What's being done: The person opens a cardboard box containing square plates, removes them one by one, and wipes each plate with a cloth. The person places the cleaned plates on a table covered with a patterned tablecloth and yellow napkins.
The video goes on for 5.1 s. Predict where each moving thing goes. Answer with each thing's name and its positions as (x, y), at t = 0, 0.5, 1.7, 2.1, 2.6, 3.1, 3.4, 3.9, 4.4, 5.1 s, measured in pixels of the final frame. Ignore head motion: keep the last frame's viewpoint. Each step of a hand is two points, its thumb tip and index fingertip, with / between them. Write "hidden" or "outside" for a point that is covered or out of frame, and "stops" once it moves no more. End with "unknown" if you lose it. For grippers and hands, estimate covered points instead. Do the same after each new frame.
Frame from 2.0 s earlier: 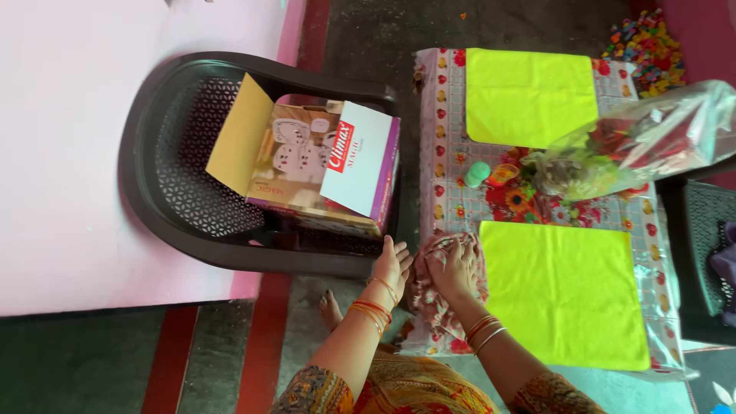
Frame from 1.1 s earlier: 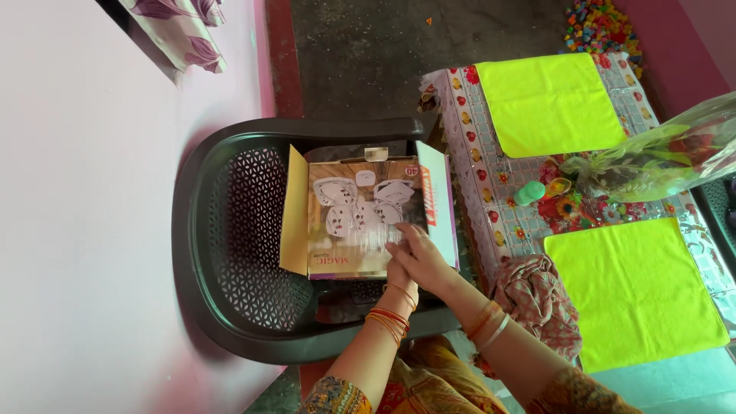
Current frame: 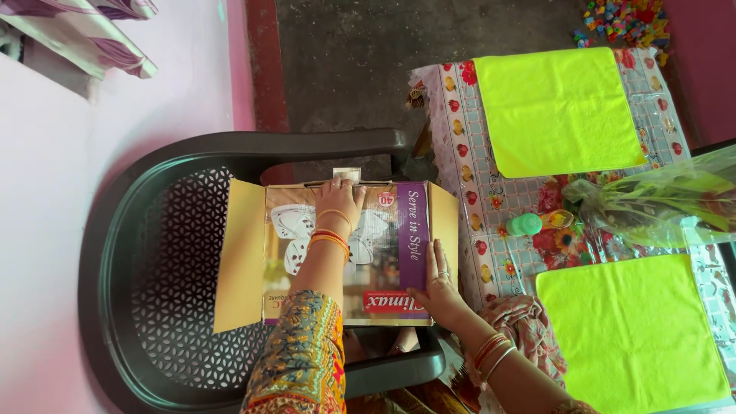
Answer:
large printed Climax cardboard box: (347, 253) (341, 255) (353, 317) (360, 294) (356, 256) (350, 253) (342, 257) (357, 232) (350, 238) (354, 241)
left hand: (363, 187)/(349, 182) (359, 192)/(341, 178) outside outside/(356, 392) (334, 291)/(339, 288) (313, 276)/(320, 269) (303, 212)/(303, 185) (326, 208)/(309, 188) (264, 260)/(244, 226) (328, 296)/(321, 281)
right hand: (409, 291)/(433, 242) (411, 271)/(436, 232) (425, 409)/(405, 375) (451, 410)/(408, 349) (396, 301)/(395, 287) (400, 296)/(394, 297) (394, 233)/(406, 188) (382, 191)/(388, 157) (384, 209)/(386, 164) (361, 305)/(354, 292)

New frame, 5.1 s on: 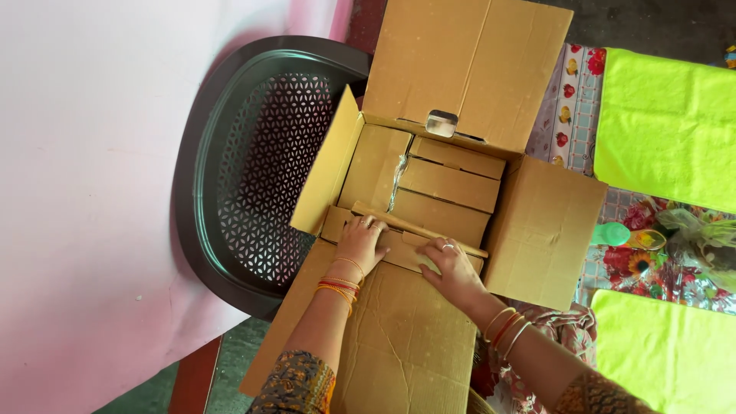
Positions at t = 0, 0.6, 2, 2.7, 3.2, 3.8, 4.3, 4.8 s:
small flat brown cardboard box: (412, 251) (412, 253) (410, 258) (410, 267) (404, 282) (405, 268) (402, 259) (409, 265)
left hand: (386, 249)/(384, 232) (384, 263)/(381, 224) (374, 270)/(377, 257) (374, 283)/(379, 267) (380, 303)/(372, 289) (353, 259)/(332, 217) (343, 260)/(346, 225) (337, 237)/(344, 205)
right hand: (420, 268)/(417, 252) (419, 272)/(421, 239) (429, 284)/(439, 277) (437, 298)/(446, 289) (410, 270)/(420, 232) (416, 302)/(407, 241) (422, 280)/(433, 268) (433, 293)/(443, 290)

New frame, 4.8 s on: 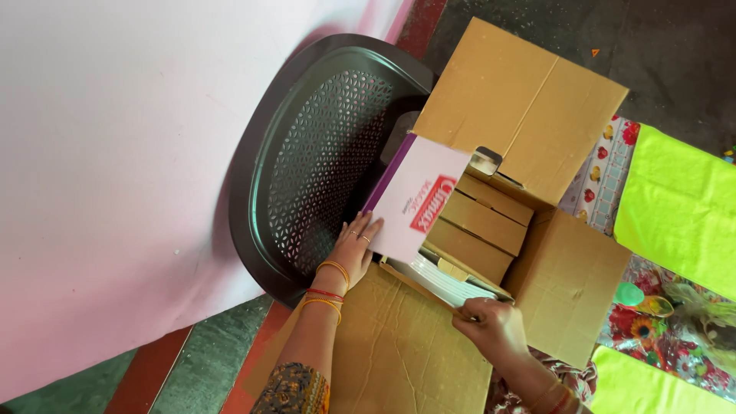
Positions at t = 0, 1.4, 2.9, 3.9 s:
small flat brown cardboard box: (443, 287) (440, 293) (443, 284) (456, 266)
stack of square floral plates: (446, 283) (443, 283) (443, 271) (456, 254)
left hand: (366, 247)/(380, 218) (395, 248)/(386, 247) (397, 241)/(384, 252) (403, 227)/(394, 243)
right hand: (455, 320)/(466, 319) (491, 328)/(506, 328) (470, 283)/(470, 278) (487, 309)/(503, 305)

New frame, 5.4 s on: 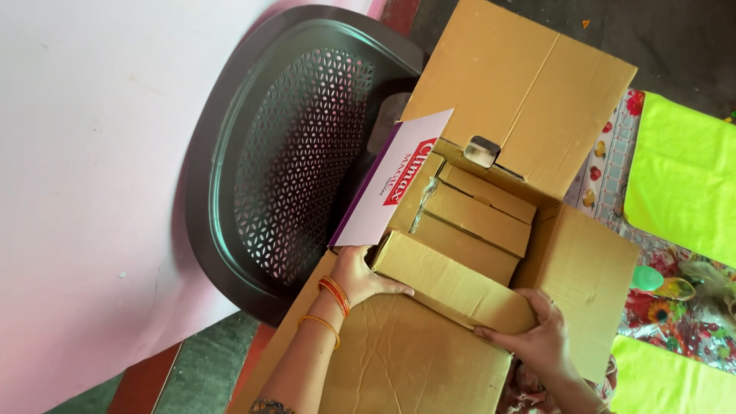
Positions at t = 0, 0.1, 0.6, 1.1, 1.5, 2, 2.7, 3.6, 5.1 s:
small flat brown cardboard box: (454, 284) (453, 283) (455, 286) (448, 283) (458, 273) (460, 283) (471, 272) (499, 246) (458, 291)
left hand: (410, 293)/(393, 238) (410, 293)/(395, 239) (416, 298)/(397, 241) (391, 247)/(396, 234) (411, 262)/(404, 260) (417, 305)/(403, 257) (392, 263)/(395, 227) (371, 237)/(382, 215) (402, 319)/(411, 290)
right hand: (482, 330)/(507, 301) (481, 327)/(505, 299) (443, 315)/(454, 256) (450, 313)/(462, 276) (456, 304)/(464, 260) (459, 308)/(464, 270) (484, 313)/(488, 272) (507, 312)/(528, 272) (460, 350)/(445, 344)

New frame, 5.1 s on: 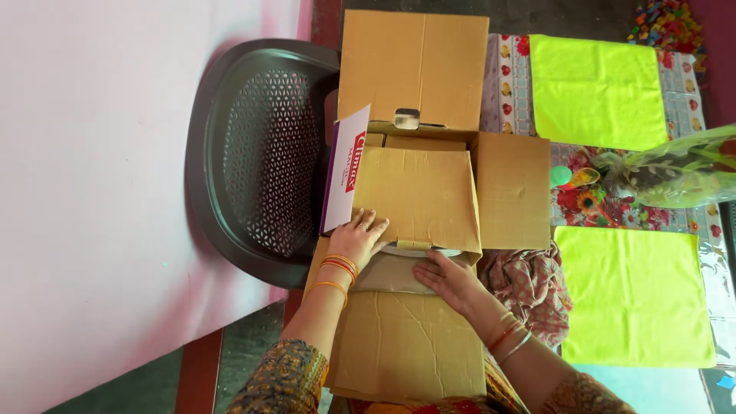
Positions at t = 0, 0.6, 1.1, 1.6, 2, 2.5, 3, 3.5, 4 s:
small flat brown cardboard box: (414, 205) (417, 194) (416, 186) (418, 178) (401, 184) (396, 238) (403, 264) stops
stack of square floral plates: (414, 251) (422, 246) (436, 259) (477, 322) (603, 342) (496, 219) (441, 190) (454, 204) (472, 208)
square white plate with blue flowers: hidden hidden (430, 243) (456, 290) (553, 297) (461, 190) (426, 182) (428, 191) (430, 189)
left hand: (384, 243)/(384, 221) (388, 238)/(385, 219) (395, 233)/(387, 202) (405, 232)/(387, 197) (388, 244)/(384, 210) (361, 246)/(379, 218) (394, 224)/(390, 211) (422, 242)/(422, 235) (418, 250)/(425, 246)
right hand: (434, 252)/(426, 255) (430, 232)/(424, 232) (440, 243)/(436, 246) (503, 319)/(491, 315) (620, 350)/(601, 335) (485, 230)/(479, 223) (444, 220)/(438, 224) (449, 246)/(449, 219) (451, 248)/(453, 244)

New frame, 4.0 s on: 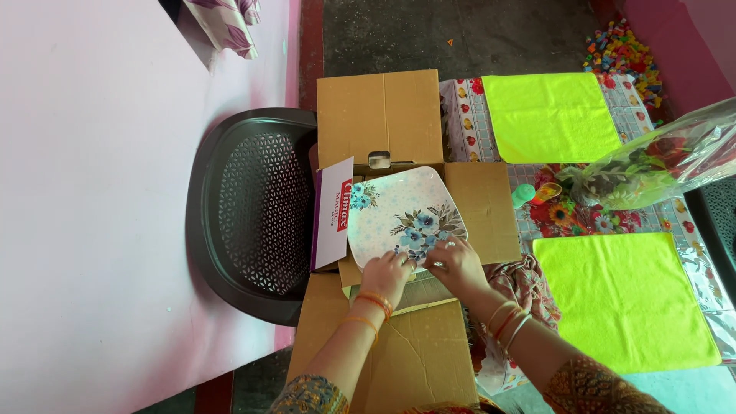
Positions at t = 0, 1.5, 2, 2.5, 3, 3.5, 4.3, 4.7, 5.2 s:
square white plate with blue flowers: (403, 219) (409, 238) (410, 255) (419, 246) (424, 242) (481, 235) (580, 218) (467, 215) (398, 198)
pink patterned cloth: (520, 299) (520, 299) (520, 299) (516, 308) (528, 316) (716, 211) (529, 276) (511, 209) (597, 147)
left hand: (402, 275)/(408, 271) (367, 265)/(380, 269) (352, 279)/(364, 267) (342, 284)/(362, 260) (363, 271)/(376, 251) (420, 255)/(435, 237) (476, 251)/(488, 218) (410, 243)/(416, 214) (342, 240)/(334, 212)
right hand: (429, 268)/(430, 264) (416, 297)/(416, 292) (444, 330)/(449, 300) (519, 322)/(519, 315) (581, 278)/(574, 281) outside (485, 209)/(490, 161) (535, 161)/(559, 123) outside/(723, 29)

